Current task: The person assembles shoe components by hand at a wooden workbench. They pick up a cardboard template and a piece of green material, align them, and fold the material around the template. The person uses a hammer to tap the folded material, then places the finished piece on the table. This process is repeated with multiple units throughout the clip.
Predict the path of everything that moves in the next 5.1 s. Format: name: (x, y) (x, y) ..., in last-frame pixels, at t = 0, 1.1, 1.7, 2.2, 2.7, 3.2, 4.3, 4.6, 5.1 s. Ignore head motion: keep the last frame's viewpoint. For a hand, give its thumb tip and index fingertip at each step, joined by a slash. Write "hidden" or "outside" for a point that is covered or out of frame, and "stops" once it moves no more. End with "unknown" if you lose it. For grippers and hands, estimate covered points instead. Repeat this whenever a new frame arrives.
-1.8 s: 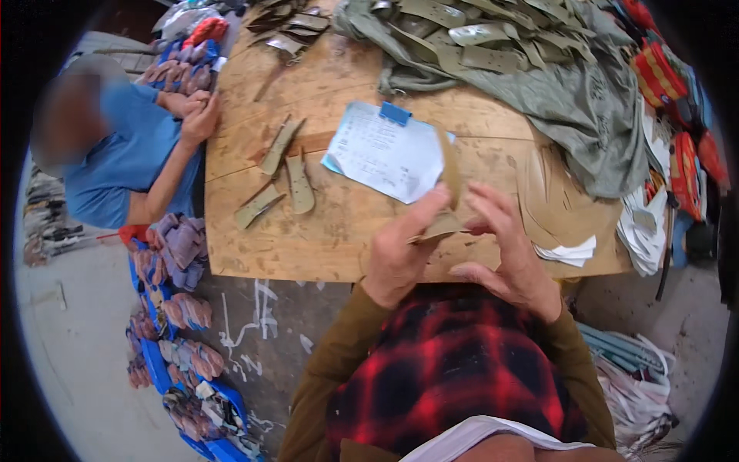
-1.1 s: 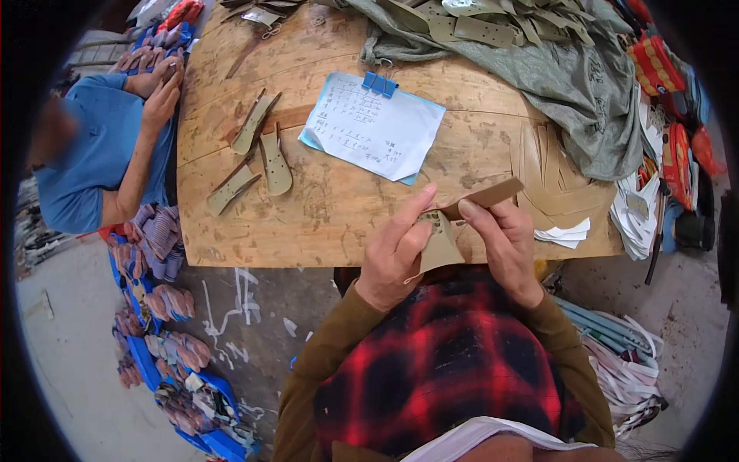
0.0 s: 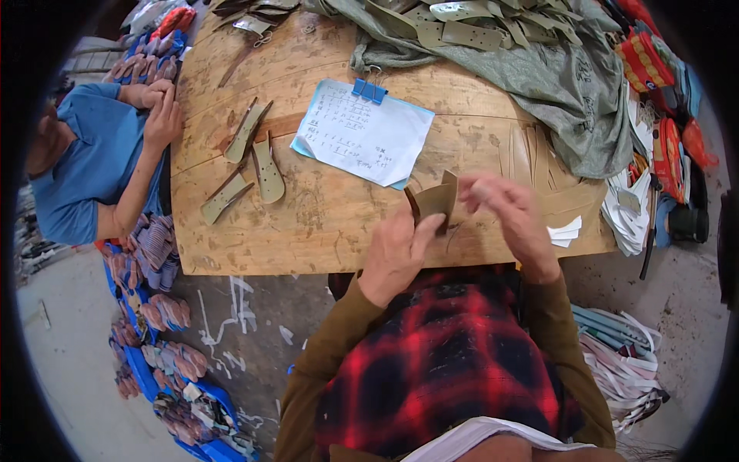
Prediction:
olive perforated shoe piece with tan strip: (433, 204) (256, 168) stops
tan V-shaped strip: hidden (540, 188) (397, 184) (421, 196) (420, 196) (423, 201) (419, 194) (419, 189) (424, 187)
olive perforated shoe piece: hidden hidden (495, 29) (530, 123) (490, 192) (500, 178) (471, 201) (470, 200) (477, 208)
left hand: (433, 223)/(426, 203) (455, 229)/(454, 205) (407, 183)/(426, 165) (399, 185)/(428, 166) (414, 201)/(442, 182) (406, 193)/(439, 179) (410, 193)/(440, 178) (410, 194)/(440, 177) (417, 192)/(444, 177)
right hand: (483, 182)/(462, 185) (550, 209)/(558, 202) (489, 47)/(485, 26) (518, 135)/(515, 125) (474, 208)/(473, 186) (491, 194)/(485, 168) (464, 220)/(465, 189) (463, 218)/(465, 185) (464, 222)/(464, 196)

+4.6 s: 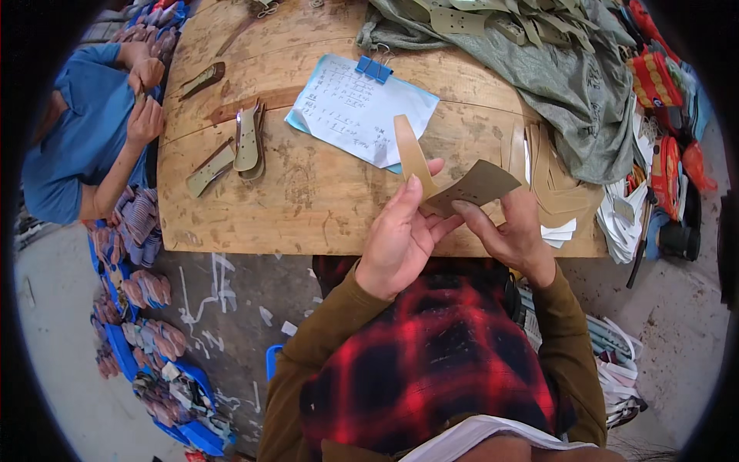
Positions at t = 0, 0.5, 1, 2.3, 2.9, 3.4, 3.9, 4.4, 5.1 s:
tan V-shaped strip: (418, 173) (426, 171) (429, 208) hidden (437, 202) (448, 188) (481, 194) (479, 197) (455, 189)
olive perforated shoe piece: (471, 189) (478, 198) (455, 224) (445, 236) (455, 215) (420, 248) (433, 241) (445, 228) (447, 197)
left hand: (410, 177)/(441, 163) (418, 175)/(446, 163) (426, 220)/(428, 208) (444, 201)/(441, 198) (445, 231)/(451, 206) (429, 237)/(416, 223) (430, 233)/(420, 225) (431, 229)/(427, 217) (427, 202)/(427, 188)
right hand: (463, 207)/(469, 174) (463, 212)/(467, 185) (464, 232)/(465, 216) (446, 257)/(438, 227) (444, 252)/(448, 203) (448, 202)/(426, 201) (460, 205)/(447, 201) (468, 199)/(455, 191) (525, 196)/(496, 180)

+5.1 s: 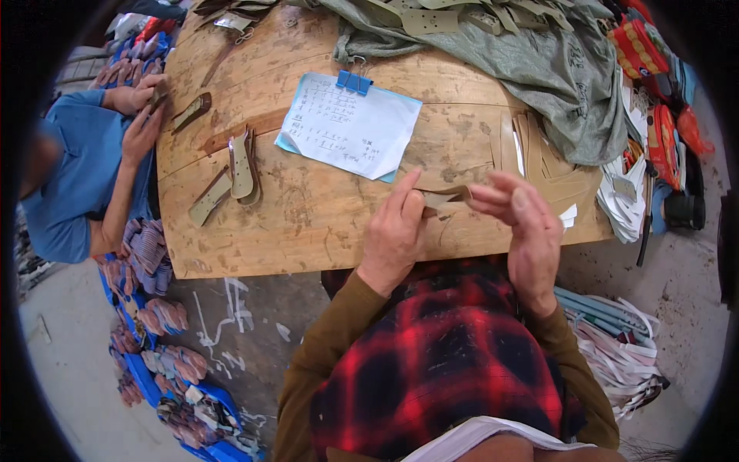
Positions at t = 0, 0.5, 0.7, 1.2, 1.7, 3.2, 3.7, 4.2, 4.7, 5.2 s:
tan V-shaped strip: (448, 192) (426, 220) (273, 184) (270, 215) stops
olive perforated shoe piece: (441, 201) (413, 233) (260, 190) (254, 214) stops
tan V-shaped strip: hidden hidden hidden (541, 183) (552, 161) (384, 183) (408, 185) (405, 177) (403, 174) (403, 171)
olive perforated shoe piece: hidden hidden hidden hidden hidden (514, 60) (475, 183) (473, 183) (462, 184) (460, 182)
left hand: (422, 208)/(420, 194) (419, 246)/(412, 235) (258, 198)/(246, 186) (400, 203)/(396, 177) (479, 228)/(478, 212) (380, 183)/(407, 161) (400, 186)/(428, 165) stops
right hand: (516, 191)/(485, 179) (490, 167)/(484, 178) (560, 179)/(559, 176) (549, 191)/(557, 187) (562, 172)/(569, 176) (506, 69)/(504, 64) (459, 208)/(459, 178) (459, 204)/(461, 169) (448, 205)/(451, 171) (447, 203)/(453, 174)

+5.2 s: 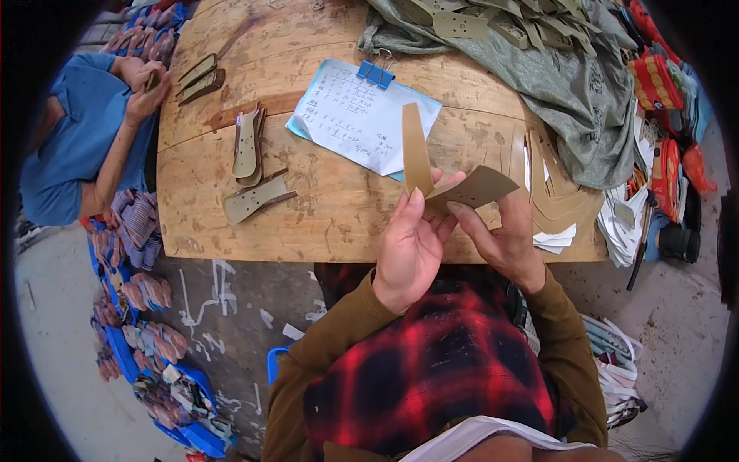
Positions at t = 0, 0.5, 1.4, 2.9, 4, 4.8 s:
tan V-shaped strip: (417, 171) (431, 202) (504, 198) (439, 175) (473, 202) (458, 201)
olive perforated shoe piece: (472, 189) (464, 237) (459, 222) (412, 214) (445, 227) (449, 210)
left hand: (412, 190)/(436, 170) (416, 204)/(408, 212) (435, 240)/(437, 208) (422, 219)/(424, 182) (431, 223)/(427, 215) (424, 210)/(427, 199)
right hand: (457, 209)/(467, 181) (469, 241)/(471, 229) (460, 238)/(462, 219) (491, 215)/(474, 181) (459, 207)/(449, 196) (536, 200)/(496, 186)

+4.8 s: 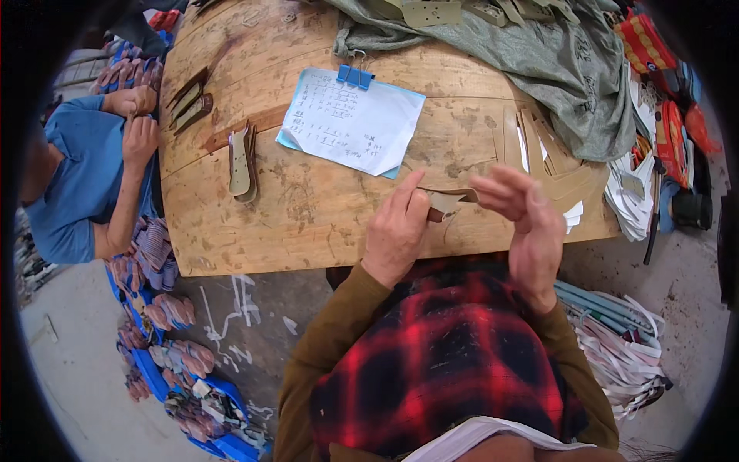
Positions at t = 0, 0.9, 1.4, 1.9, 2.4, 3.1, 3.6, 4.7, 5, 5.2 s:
tan V-shaped strip: (453, 193) (309, 192) (269, 172) stops
olive perforated shoe piece: (443, 203) (299, 194) (257, 182) stops
tan V-shaped strip: hidden hidden (578, 181) (397, 175) (378, 186) (374, 192) (411, 190) (409, 174) (410, 197) (418, 210)
olive perforated shoe piece: hidden hidden hidden hidden (465, 25) (478, 83) (490, 152) (469, 193) (452, 233) (449, 237)
left hand: (422, 206)/(423, 194) (294, 201)/(294, 195) (225, 231)/(217, 211) (397, 181)/(424, 175) (369, 184)/(392, 162) (340, 184)/(369, 160) (397, 185)/(426, 162) (400, 178)/(430, 160) (397, 194)/(395, 201) (421, 218)/(417, 222)
right hand: (531, 184)/(488, 174) (553, 177)/(558, 166) (577, 179)/(577, 175) (429, 131)/(414, 107) (492, 36)/(493, 28) (472, 101)/(474, 88) (478, 183)/(471, 139) (460, 211)/(467, 178) (463, 237)/(460, 222) (463, 240)/(461, 227)

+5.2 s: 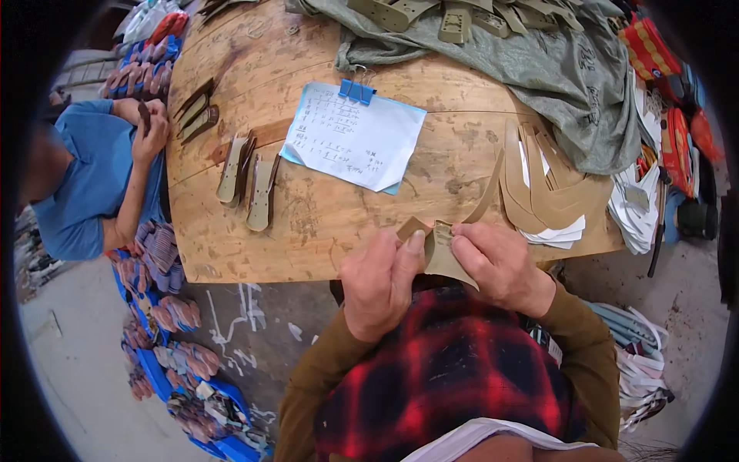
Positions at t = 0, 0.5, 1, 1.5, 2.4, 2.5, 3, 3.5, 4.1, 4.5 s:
tan V-shaped strip: (416, 228) (419, 237) (431, 199) (426, 207) (412, 220) (402, 223) (448, 193) (457, 205) (437, 198) (411, 229)
olive perforated shoe piece: (446, 254) (441, 245) (444, 244) (432, 249) (435, 228) (427, 225) (414, 252) (434, 232) (425, 207) (429, 246)
left hand: (418, 236)/(414, 239) (414, 252)/(422, 237) (427, 240)/(439, 216) (420, 220)/(426, 232) (440, 248)/(443, 230) (430, 237)/(429, 211) (407, 238)/(399, 236) (426, 230)/(413, 224) (414, 215)/(404, 206) (441, 254)/(445, 243)
right hand: (460, 257)/(458, 245) (456, 257)/(453, 239) (447, 266)/(435, 217) (437, 270)/(422, 219) (450, 254)/(445, 222) (443, 243)/(443, 201) (441, 210)/(427, 205) (453, 215)/(437, 203) (512, 212)/(487, 196) (441, 206)/(440, 218)

